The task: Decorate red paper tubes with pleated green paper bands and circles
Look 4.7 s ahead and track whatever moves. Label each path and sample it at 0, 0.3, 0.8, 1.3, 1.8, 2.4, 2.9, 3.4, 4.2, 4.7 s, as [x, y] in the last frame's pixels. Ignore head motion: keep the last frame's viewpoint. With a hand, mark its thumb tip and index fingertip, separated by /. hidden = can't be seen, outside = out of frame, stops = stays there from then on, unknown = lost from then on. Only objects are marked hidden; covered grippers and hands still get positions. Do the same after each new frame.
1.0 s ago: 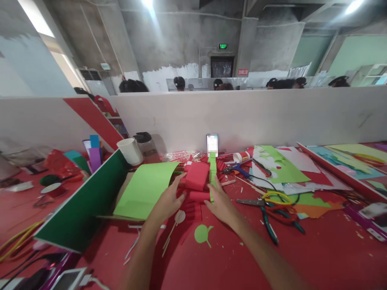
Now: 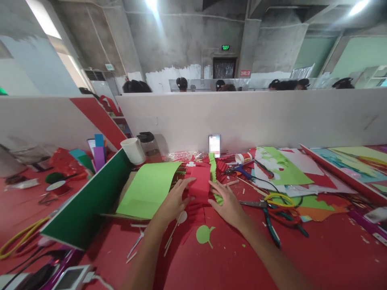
red paper box: [200, 181] [199, 181] [199, 184] [198, 184] [198, 183] [192, 177] [191, 176] [193, 176] [198, 177] [207, 178]
row of red paper tubes with green circle caps: [200, 198] [198, 201] [198, 201] hidden hidden [199, 192] [198, 190] [202, 190] [210, 189] [211, 190]
pleated green paper strip: [214, 177] [214, 186] [214, 186] [213, 186] [213, 183] [209, 176] [208, 175] [211, 174] [214, 171] [217, 169]
left hand: [191, 196]/[196, 180] [190, 197]/[196, 182] [192, 195]/[196, 182] [193, 195]/[197, 183] [192, 199]/[196, 181] [190, 194]/[187, 174] [189, 194]/[184, 173] [192, 195]/[187, 175] [199, 195]/[197, 178] [199, 187]/[201, 174]
right hand: [212, 200]/[209, 182] [218, 193]/[216, 180] [216, 193]/[217, 181] [214, 204]/[213, 185] [215, 206]/[212, 186] [212, 202]/[206, 185] [216, 191]/[206, 179] [214, 189]/[221, 176] [222, 183]/[228, 177] [221, 179]/[225, 174]

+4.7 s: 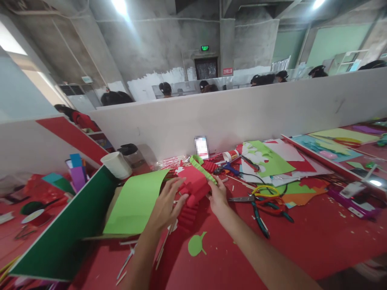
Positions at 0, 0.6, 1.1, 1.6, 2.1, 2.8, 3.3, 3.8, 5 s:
red paper box: [192, 182] [196, 217] stops
row of red paper tubes with green circle caps: [198, 193] [204, 195] [207, 191] [191, 172] [192, 172] [193, 177] [196, 183] [192, 176] [186, 179]
pleated green paper strip: [203, 171] [209, 173] [204, 172] [194, 164] [192, 176] [195, 161] [203, 172] [202, 169] [194, 183]
left hand: [184, 193]/[185, 179] [202, 164]/[200, 164] [193, 156]/[195, 158] [186, 160]/[184, 145] [182, 179]/[185, 162] [182, 186]/[190, 166] [186, 195]/[196, 175] [183, 187]/[196, 175] [188, 188]/[190, 189]
right hand: [208, 181]/[212, 174] [213, 180]/[217, 174] [214, 179]/[215, 173] [208, 169]/[208, 160] [211, 177]/[207, 160] [215, 179]/[206, 164] [220, 187]/[209, 172] [218, 182]/[207, 173] [199, 186]/[198, 187]

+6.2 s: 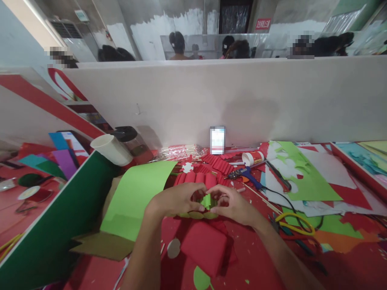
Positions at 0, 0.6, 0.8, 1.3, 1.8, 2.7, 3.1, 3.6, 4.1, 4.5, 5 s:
left hand: [205, 209]/[207, 199] [208, 198]/[202, 201] [208, 199]/[203, 201] [209, 200]/[204, 202] [210, 203]/[206, 203] stops
right hand: [211, 213]/[207, 196] [211, 208]/[207, 199] [211, 205]/[207, 199] [212, 202]/[207, 196] [211, 202]/[209, 197] [210, 205]/[209, 195] [210, 206]/[209, 196] [212, 202]/[210, 197] [212, 203]/[210, 196] [213, 198]/[210, 196] [211, 201]/[210, 197]

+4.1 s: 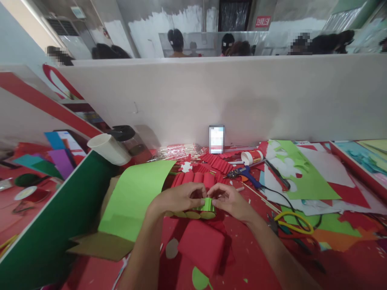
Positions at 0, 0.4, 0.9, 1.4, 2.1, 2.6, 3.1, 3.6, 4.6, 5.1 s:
pleated green paper strip: [207, 205] [207, 204] [206, 205] [205, 204] [205, 204] [202, 204] [194, 195] stops
scissors with red and yellow handles: [286, 229] [286, 229] [286, 229] [286, 229] [278, 228] [282, 235] [240, 236] [225, 223] [218, 221] [219, 220]
left hand: [206, 202]/[204, 202] [206, 202]/[204, 201] [206, 203]/[205, 202] [204, 202]/[200, 201] [208, 202]/[203, 203] [206, 203]/[207, 202] [200, 192]/[207, 188] [200, 188]/[207, 181] [203, 188]/[209, 186] [201, 191]/[210, 185]
right hand: [211, 203]/[209, 196] [211, 198]/[209, 195] [209, 201]/[208, 196] [213, 201]/[211, 199] [282, 231]/[270, 215] [297, 245]/[274, 223] [239, 243]/[236, 226] [223, 233]/[224, 226] [213, 221]/[216, 222] [214, 222]/[216, 222]

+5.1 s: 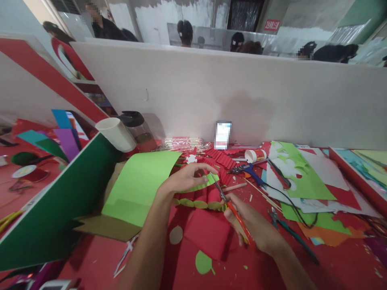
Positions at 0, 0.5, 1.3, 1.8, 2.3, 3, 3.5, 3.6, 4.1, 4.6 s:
pleated green paper strip: [204, 183] [204, 183] [206, 182] [205, 183] [206, 185] [206, 185] [206, 186] [206, 186] [206, 186] [209, 190]
left hand: [210, 181]/[219, 176] [211, 182]/[219, 177] [207, 183]/[219, 175] [208, 185]/[219, 176] [206, 187]/[221, 178] [206, 186]/[221, 178] [206, 187]/[220, 178] [206, 187]/[220, 178] [210, 188]/[221, 179] [212, 192]/[225, 182]
right hand: [223, 210]/[223, 211] [222, 209]/[223, 211] [220, 214]/[226, 211] [221, 210]/[225, 211] [223, 213]/[226, 212] [224, 209]/[226, 211] [222, 210]/[224, 207] [222, 210]/[223, 207] [224, 208]/[226, 209] [226, 219]/[228, 213]

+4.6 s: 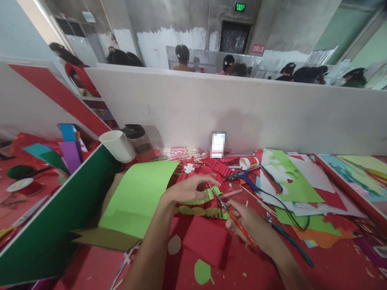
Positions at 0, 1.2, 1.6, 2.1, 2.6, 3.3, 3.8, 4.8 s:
pleated green paper strip: [206, 196] [206, 196] [205, 194] [204, 200] [206, 200] [209, 203] stops
scissors with red and yellow handles: [230, 214] [261, 211] [268, 210] stops
left hand: [209, 197]/[221, 187] [210, 194]/[213, 192] [208, 191]/[211, 193] [206, 192]/[209, 193] [210, 195]/[210, 196] [213, 199]/[212, 201] [212, 198]/[208, 199] [208, 199]/[206, 201]
right hand: [223, 223]/[225, 217] [264, 217]/[259, 209] [243, 207]/[240, 198] [230, 220]/[228, 209] [230, 217]/[230, 214] [215, 201]/[214, 203] [215, 201]/[213, 195] [213, 201]/[212, 195]

